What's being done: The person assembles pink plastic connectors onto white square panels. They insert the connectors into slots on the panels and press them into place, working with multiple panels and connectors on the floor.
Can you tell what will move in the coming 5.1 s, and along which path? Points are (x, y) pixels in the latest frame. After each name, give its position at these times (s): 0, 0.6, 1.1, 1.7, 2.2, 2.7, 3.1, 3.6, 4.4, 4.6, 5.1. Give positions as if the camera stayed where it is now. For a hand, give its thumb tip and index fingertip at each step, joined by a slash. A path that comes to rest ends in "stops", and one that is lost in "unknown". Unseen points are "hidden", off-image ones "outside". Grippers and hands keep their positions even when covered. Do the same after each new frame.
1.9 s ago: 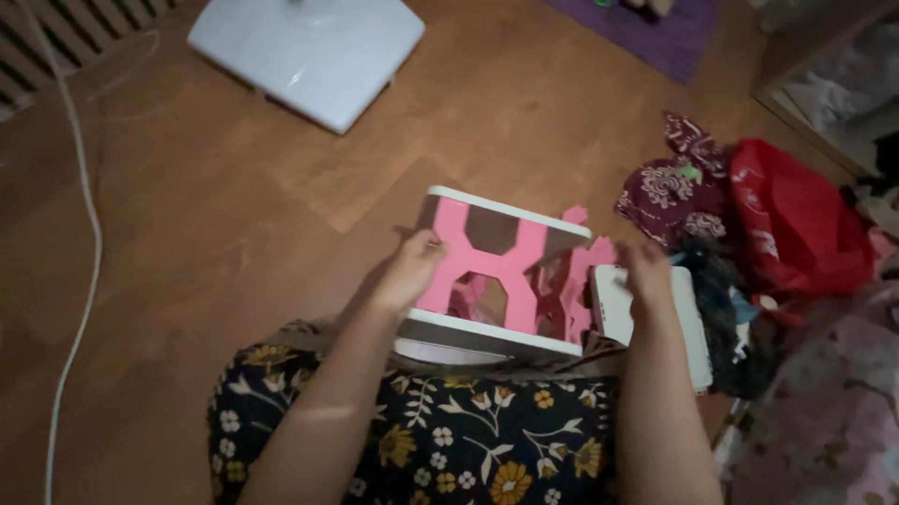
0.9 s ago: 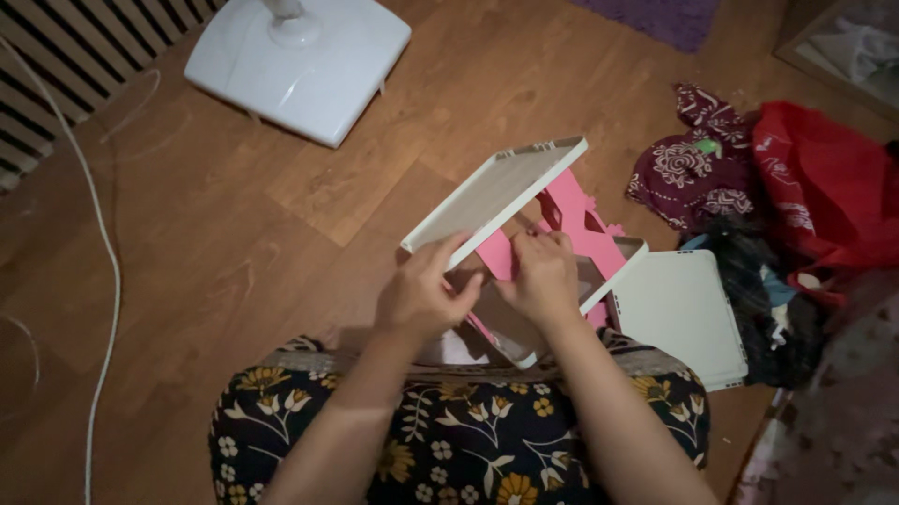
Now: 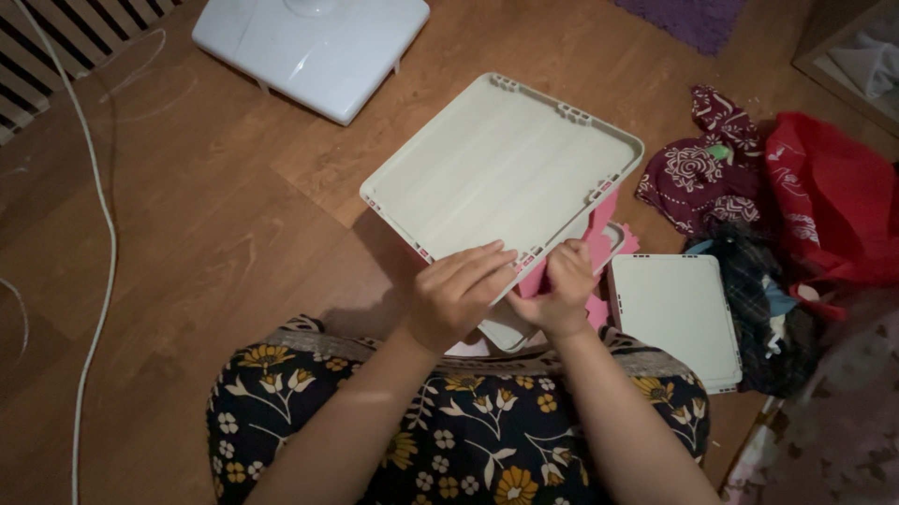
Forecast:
pink and white shelf assembly: (506, 210) (515, 217) (533, 296) (529, 297) (530, 299) (541, 292) (542, 295) (538, 296) (545, 291) stops
left hand: (507, 278)/(512, 265) (496, 267)/(477, 229) (473, 202)/(464, 219) (484, 205)/(470, 221) (482, 196)/(466, 214) (540, 230)/(508, 224) (530, 240)/(513, 223) (473, 183)/(458, 209) (453, 181)/(453, 205) (440, 181)/(451, 202) (446, 179)/(452, 197)
right hand: (505, 274)/(530, 257) (495, 253)/(521, 239) (462, 264)/(508, 255) (464, 260)/(502, 259) (467, 259)/(503, 264) (463, 255)/(494, 264) (464, 254)/(502, 259) (468, 258)/(501, 259) (474, 251)/(506, 256) stops

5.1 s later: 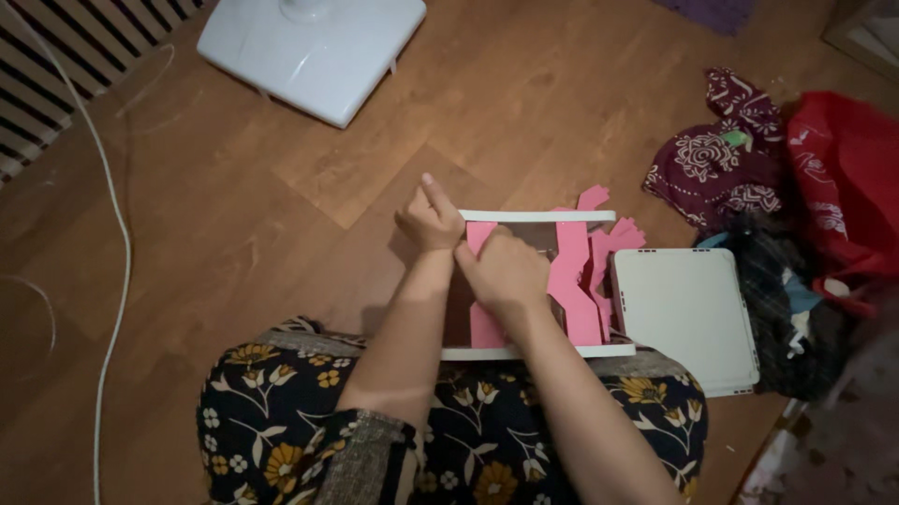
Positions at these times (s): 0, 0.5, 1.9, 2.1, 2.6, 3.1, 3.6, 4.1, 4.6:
pink and white shelf assembly: (534, 285) (531, 273) (534, 273) (540, 280) (538, 273) (499, 227) (472, 194) (446, 208) (424, 214)
left hand: (432, 177)/(441, 195) (435, 179)/(429, 187) (512, 233)/(512, 202) (485, 235)/(484, 225) (474, 226)/(472, 219) (429, 197)/(410, 202) (368, 222)/(373, 186) (440, 188)/(438, 176) (397, 203)/(406, 174)
right hand: (460, 244)/(496, 251) (478, 219)/(513, 227) (513, 246)/(555, 214) (487, 259)/(520, 241) (490, 261)/(520, 236) (550, 223)/(588, 213) (481, 280)/(494, 268) (433, 305)/(430, 278) (519, 239)/(511, 230)

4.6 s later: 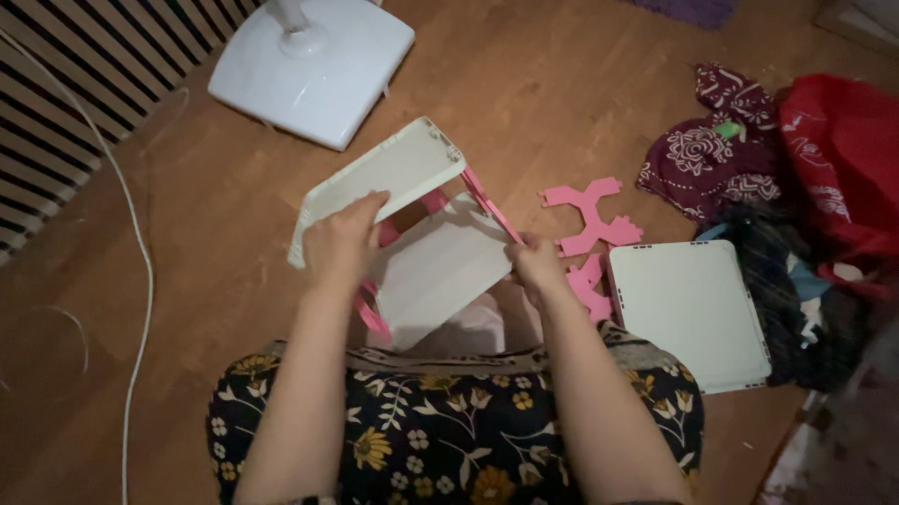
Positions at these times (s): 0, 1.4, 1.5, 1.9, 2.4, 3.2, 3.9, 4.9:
pink and white shelf assembly: (410, 231) (446, 256) (462, 257) (505, 266) (493, 263) (509, 251) (485, 246) (499, 245)
left hand: (378, 222)/(384, 194) (452, 307)/(442, 243) (446, 303)/(444, 241) (439, 352)/(444, 345) (441, 371)/(433, 366) (464, 348)/(464, 296) (457, 391)/(437, 387) (475, 380)/(469, 304)
right hand: (507, 250)/(500, 242) (447, 297)/(457, 262) (450, 293)/(464, 272) (469, 310)/(467, 278) (469, 327)/(470, 300) (464, 325)/(464, 304) (486, 341)/(473, 316) (492, 356)/(491, 325)

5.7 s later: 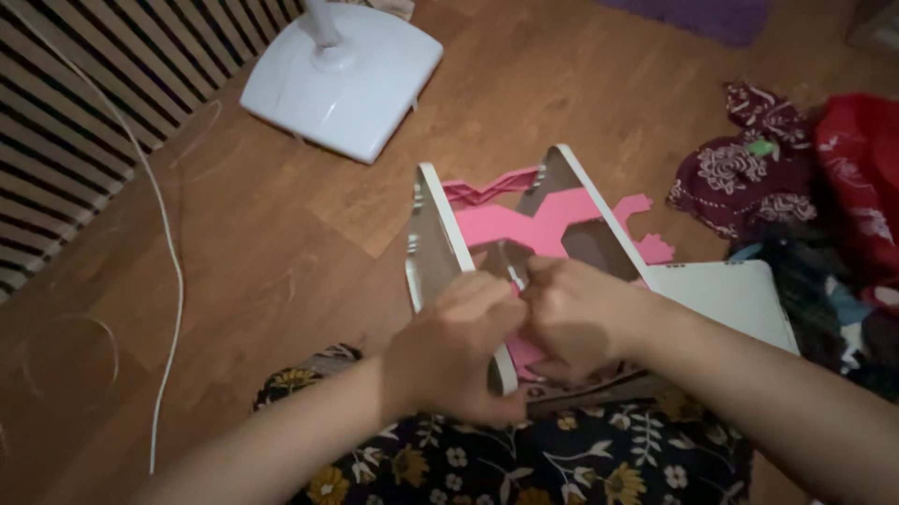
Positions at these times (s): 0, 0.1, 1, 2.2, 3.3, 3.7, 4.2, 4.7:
pink and white shelf assembly: (523, 255) (522, 259) (507, 259) (528, 313) (484, 275) (483, 282) stops
left hand: (518, 396)/(509, 332) (516, 382)/(505, 324) (517, 383)/(524, 320) (472, 207)/(466, 235) (457, 200)/(446, 185) (533, 270)/(520, 253) (531, 276)/(520, 260) (534, 275)/(524, 262)
right hand: (534, 368)/(526, 332) (531, 365)/(529, 325) (534, 357)/(508, 324) (485, 297)/(516, 291) (559, 265)/(558, 253) (546, 258)/(559, 258) (544, 261)/(552, 259) (544, 265)/(546, 256)

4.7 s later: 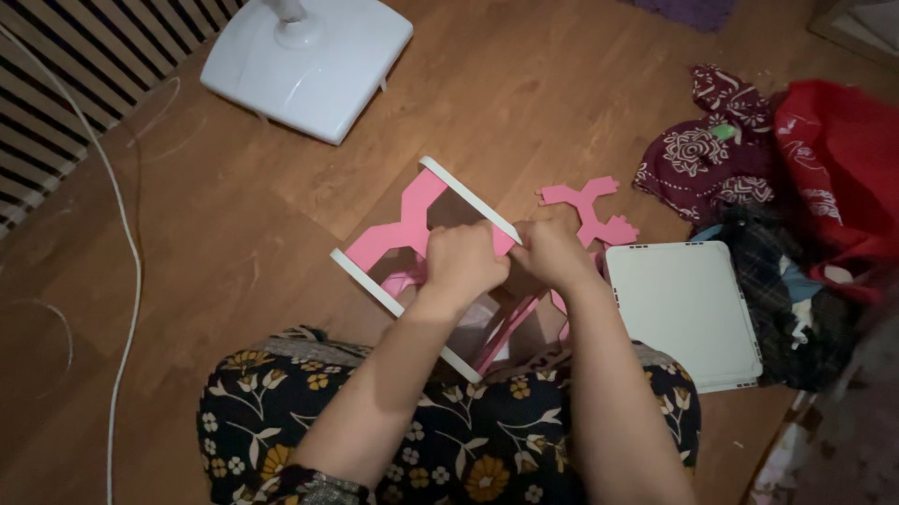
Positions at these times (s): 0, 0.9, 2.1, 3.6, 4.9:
pink and white shelf assembly: (442, 267) (417, 282) (438, 302) (446, 292) (450, 237)
left hand: (497, 259)/(488, 246) (462, 322)/(451, 314) (536, 239)/(507, 264) (548, 240)/(524, 259) (415, 279)/(408, 259)
right hand: (508, 249)/(511, 241) (476, 267)/(475, 274) (554, 237)/(543, 268) (576, 252)/(550, 277) (560, 240)/(558, 244)

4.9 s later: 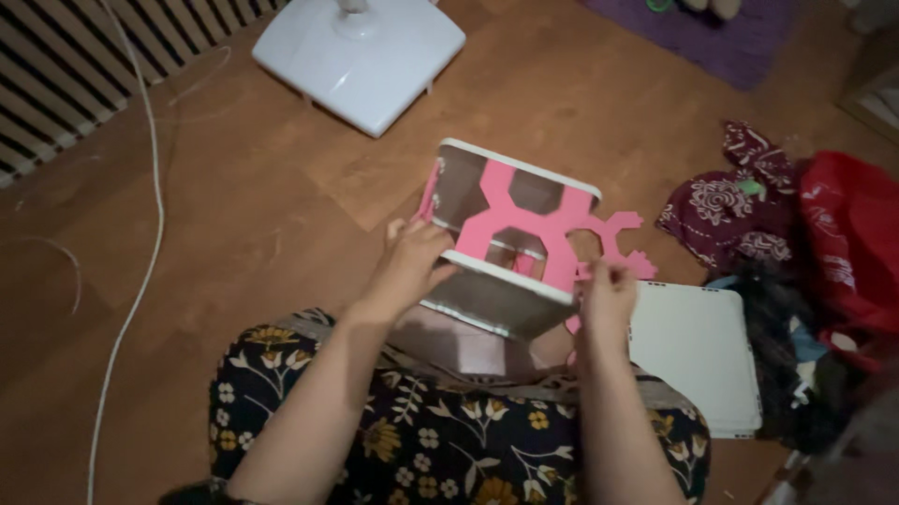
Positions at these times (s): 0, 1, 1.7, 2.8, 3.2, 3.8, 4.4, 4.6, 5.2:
pink and white shelf assembly: (508, 236) (523, 255) (424, 212) (414, 172) (344, 153) stops
white square panel: (688, 356) (688, 356) (688, 356) (688, 356) (688, 356) (715, 347) (682, 199) (538, 224) (489, 265)
left hand: (454, 272)/(451, 252) (452, 262)/(452, 248) (398, 202)/(386, 208) (434, 244)/(382, 236) (505, 256)/(505, 241) (462, 279)/(439, 268) (485, 251)/(477, 251) (467, 230)/(476, 233) (439, 289)/(430, 268)
right hand: (598, 258)/(595, 262) (448, 206)/(450, 185) (455, 287)/(474, 267) (480, 288)/(491, 277) (619, 280)/(628, 283) (638, 289)/(652, 293) (651, 231)/(656, 227) (492, 266)/(495, 258) (572, 261)/(589, 263)

